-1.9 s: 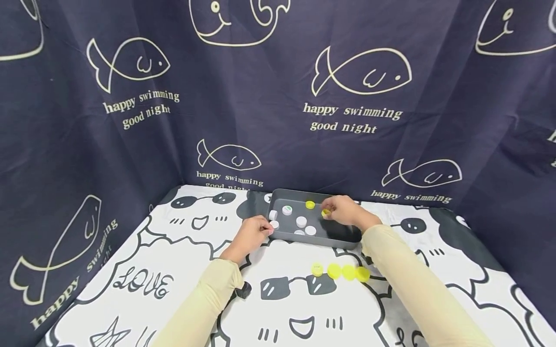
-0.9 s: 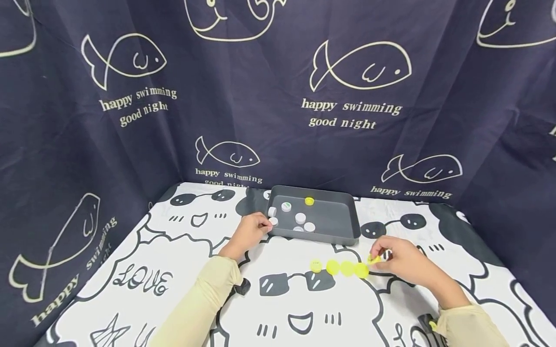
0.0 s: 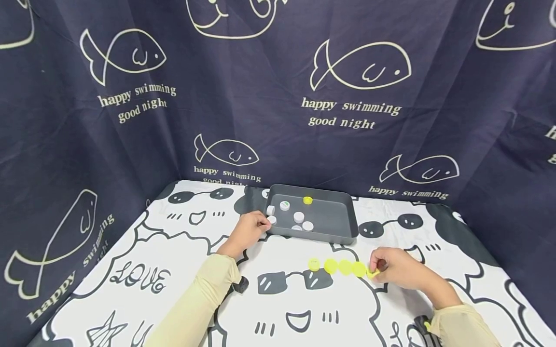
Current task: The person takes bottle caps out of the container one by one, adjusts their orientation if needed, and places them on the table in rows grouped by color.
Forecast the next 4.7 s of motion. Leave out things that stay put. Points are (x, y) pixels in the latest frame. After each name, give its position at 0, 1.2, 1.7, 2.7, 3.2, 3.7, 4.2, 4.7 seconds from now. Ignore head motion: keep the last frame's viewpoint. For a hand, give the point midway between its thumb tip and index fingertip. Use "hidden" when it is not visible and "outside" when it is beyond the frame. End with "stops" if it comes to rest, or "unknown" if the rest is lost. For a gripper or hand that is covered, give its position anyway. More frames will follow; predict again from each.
right hand: (379, 278) (379, 278) (379, 277) (346, 211) (319, 194) (310, 200) (311, 205) (312, 209)

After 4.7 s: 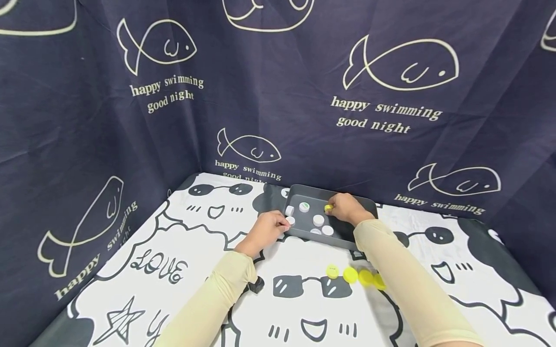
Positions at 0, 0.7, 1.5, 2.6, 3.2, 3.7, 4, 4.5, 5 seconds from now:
yellow bottle cap: (328, 208) (330, 211) (358, 211) (414, 287) stops
right hand: (333, 212) (332, 212) (361, 212) (420, 293) (422, 294) (412, 254) (390, 239) (382, 250) (380, 253)

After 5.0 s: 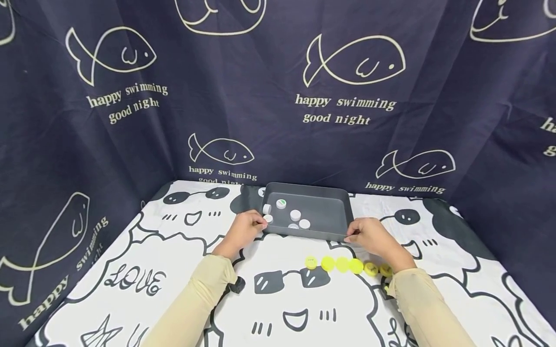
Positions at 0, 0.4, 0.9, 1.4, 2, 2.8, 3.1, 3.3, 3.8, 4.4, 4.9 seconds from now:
white bottle cap: (304, 224) (304, 224) (304, 224) (304, 224) (307, 225) (304, 218) (296, 218) (290, 228) (284, 253) (286, 259) (286, 260)
left hand: (271, 226) (271, 226) (281, 220) (312, 218) (313, 225) (312, 219) (304, 220) (299, 230) (292, 256) (290, 263) (291, 264)

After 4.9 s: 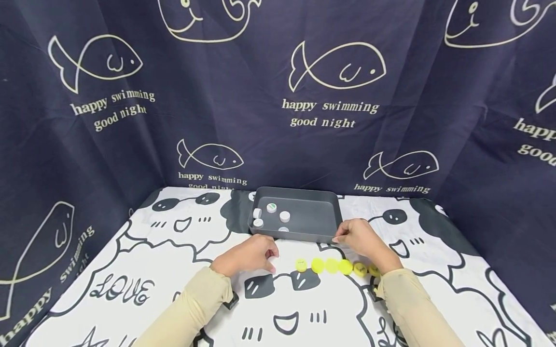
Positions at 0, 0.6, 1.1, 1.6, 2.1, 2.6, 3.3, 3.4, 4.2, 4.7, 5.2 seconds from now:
white bottle cap: (285, 217) (285, 217) (285, 217) (285, 217) (285, 217) (286, 219) (276, 218) (273, 223) (258, 258) (258, 262) (260, 262)
left hand: (281, 266) (278, 258) (281, 222) (298, 208) (292, 218) (292, 219) (282, 220) (279, 224) (263, 262) stops

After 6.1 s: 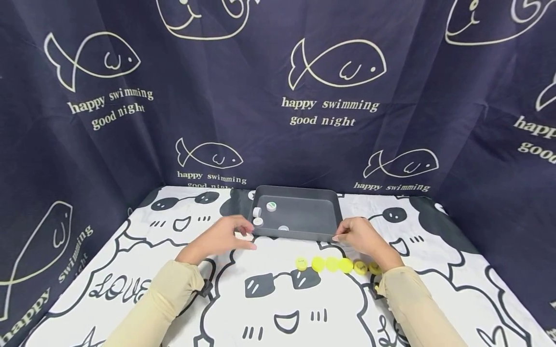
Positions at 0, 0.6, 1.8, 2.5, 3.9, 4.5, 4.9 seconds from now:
white bottle cap: (257, 212) (257, 212) (258, 213) (259, 213) (238, 243) (242, 258) (242, 260)
left hand: (260, 240) (268, 200) (264, 214) (264, 216) (247, 254) (246, 268) (247, 268)

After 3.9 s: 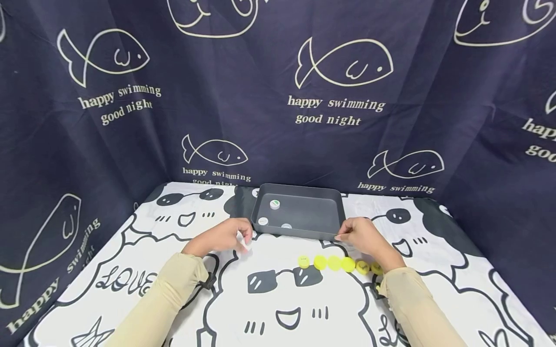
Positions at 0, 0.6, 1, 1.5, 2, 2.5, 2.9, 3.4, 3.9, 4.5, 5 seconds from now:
white bottle cap: (242, 240) (245, 255) stops
left hand: (250, 250) (250, 264) (250, 264) (251, 263) (255, 246) (265, 208) (281, 197) (285, 204) (280, 213) stops

